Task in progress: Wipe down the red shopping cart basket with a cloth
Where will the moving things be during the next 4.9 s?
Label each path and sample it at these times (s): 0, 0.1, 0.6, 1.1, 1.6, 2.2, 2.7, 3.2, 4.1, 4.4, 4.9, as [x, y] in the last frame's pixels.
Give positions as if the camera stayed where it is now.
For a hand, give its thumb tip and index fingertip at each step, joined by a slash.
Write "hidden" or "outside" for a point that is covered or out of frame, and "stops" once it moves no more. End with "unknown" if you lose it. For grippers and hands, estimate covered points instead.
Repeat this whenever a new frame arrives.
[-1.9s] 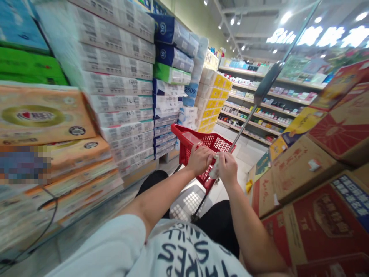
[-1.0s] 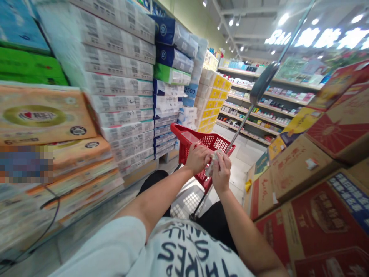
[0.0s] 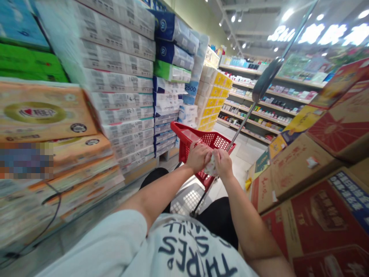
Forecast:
right hand: [215, 151]/[212, 156] [214, 149]/[212, 157] [217, 153]/[213, 154] [216, 155]/[211, 154] [216, 157]/[213, 154] [218, 153]/[213, 157] [217, 155]/[212, 156] [215, 155]/[212, 157] [216, 162]/[216, 154] [220, 159]/[216, 154] [224, 162]/[220, 154]

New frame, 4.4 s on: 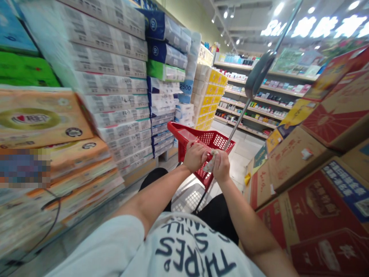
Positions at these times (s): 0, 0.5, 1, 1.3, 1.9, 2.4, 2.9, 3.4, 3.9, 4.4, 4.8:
white cloth: [211, 162] [213, 164] [214, 162] [215, 162] [210, 161] [207, 164] [202, 161] [204, 161] [204, 160] [201, 163] [204, 160]
left hand: [207, 152]/[207, 156] [207, 152]/[207, 156] [207, 152]/[207, 156] [206, 151]/[207, 155] [205, 147]/[205, 150] [203, 148]/[203, 153] [198, 147]/[199, 154] [201, 153]/[203, 147] [199, 153]/[203, 142] stops
right hand: [217, 156]/[213, 151] [221, 158]/[217, 151] [222, 158]/[217, 152] [222, 156]/[218, 151] [214, 164]/[215, 153] [212, 163]/[210, 155] [206, 161]/[205, 154] [207, 160]/[207, 152] [207, 160]/[205, 151] [205, 163]/[205, 157] [205, 161]/[206, 152]

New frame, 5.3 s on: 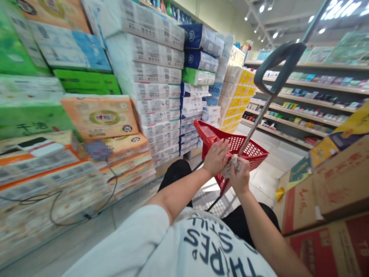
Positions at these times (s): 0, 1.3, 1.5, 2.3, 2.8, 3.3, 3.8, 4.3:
white cloth: [230, 166] [230, 162] [231, 168] [228, 160] [215, 151] [219, 150] [238, 153] [237, 157]
left hand: [229, 156]/[231, 146] [228, 155]/[232, 145] [228, 155]/[232, 144] [212, 150]/[215, 141] [213, 155]/[217, 145] [217, 155]/[221, 146] [234, 154]/[238, 149] [230, 146]/[233, 139]
right hand: [234, 163]/[236, 155] [233, 163]/[234, 156] [235, 165]/[235, 158] [231, 160]/[228, 151] [217, 157]/[212, 147] [221, 156]/[221, 148] [240, 159]/[239, 152] [239, 155]/[239, 151]

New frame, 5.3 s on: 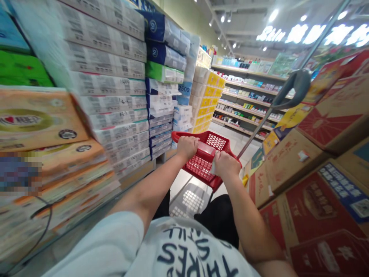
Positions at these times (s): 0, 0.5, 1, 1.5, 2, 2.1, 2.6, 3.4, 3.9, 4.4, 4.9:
red shopping cart: [205, 155] [204, 153] [205, 151] [206, 153] [207, 153] [207, 154] [207, 154] [213, 153] stops
white cloth: [214, 165] [220, 158] [216, 149] [211, 150] [210, 150] [209, 151] [211, 153] [214, 152] [211, 149] [213, 147] [213, 153]
left hand: [198, 140]/[199, 141] [203, 140]/[201, 141] [209, 143]/[205, 143] [208, 143]/[206, 145] [208, 144]/[209, 141] [209, 146]/[211, 141] stops
right hand: [219, 153]/[221, 158] [222, 148]/[223, 152] [217, 151]/[218, 143] [212, 145]/[211, 144] [212, 146]/[211, 143] [213, 147]/[212, 142] [213, 153]/[213, 144] [214, 154]/[214, 146] [214, 152]/[213, 146] [214, 149]/[213, 148] [216, 153]/[215, 146]

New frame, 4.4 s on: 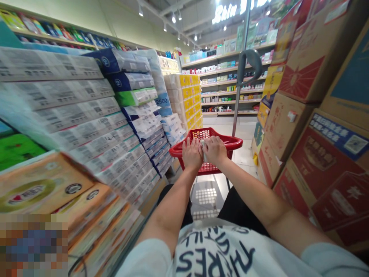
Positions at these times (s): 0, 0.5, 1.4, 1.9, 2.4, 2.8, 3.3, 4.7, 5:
red shopping cart: [205, 149] [205, 150] [204, 151] [203, 153] [200, 153] [198, 153] stops
white cloth: [204, 145] [206, 151] [210, 154] [211, 155] [209, 153] [207, 153] [210, 146] stops
right hand: [205, 147]/[205, 146] [208, 150]/[205, 144] [214, 153]/[211, 146] [215, 152]/[213, 146] [212, 151]/[210, 147] [212, 152]/[207, 146] [213, 146]/[213, 145] [210, 150]/[208, 146] [210, 146]/[209, 147]

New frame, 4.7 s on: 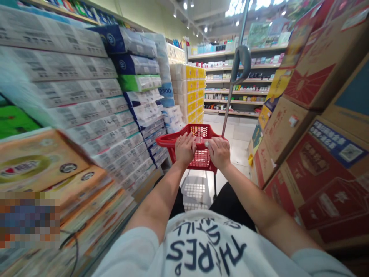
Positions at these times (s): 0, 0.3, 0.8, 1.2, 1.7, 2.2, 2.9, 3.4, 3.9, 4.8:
white cloth: [207, 143] [207, 140] [209, 140] [209, 139] [208, 141] [208, 140] [211, 145] [211, 144] [212, 142] [214, 140]
left hand: [194, 143]/[196, 137] [195, 143]/[197, 137] [203, 143]/[205, 136] [202, 142]/[204, 136] [200, 143]/[201, 136] [199, 142]/[201, 137] [200, 145]/[201, 139] [199, 145]/[199, 139] [199, 145]/[199, 139] [202, 146]/[203, 143]
right hand: [209, 145]/[208, 140] [210, 141]/[208, 142] [212, 142]/[210, 138] [212, 140]/[210, 136] [210, 141]/[210, 137] [210, 139]/[209, 140] [214, 144]/[212, 140] [213, 144]/[211, 141] [215, 141]/[214, 145] [219, 138]/[215, 140]

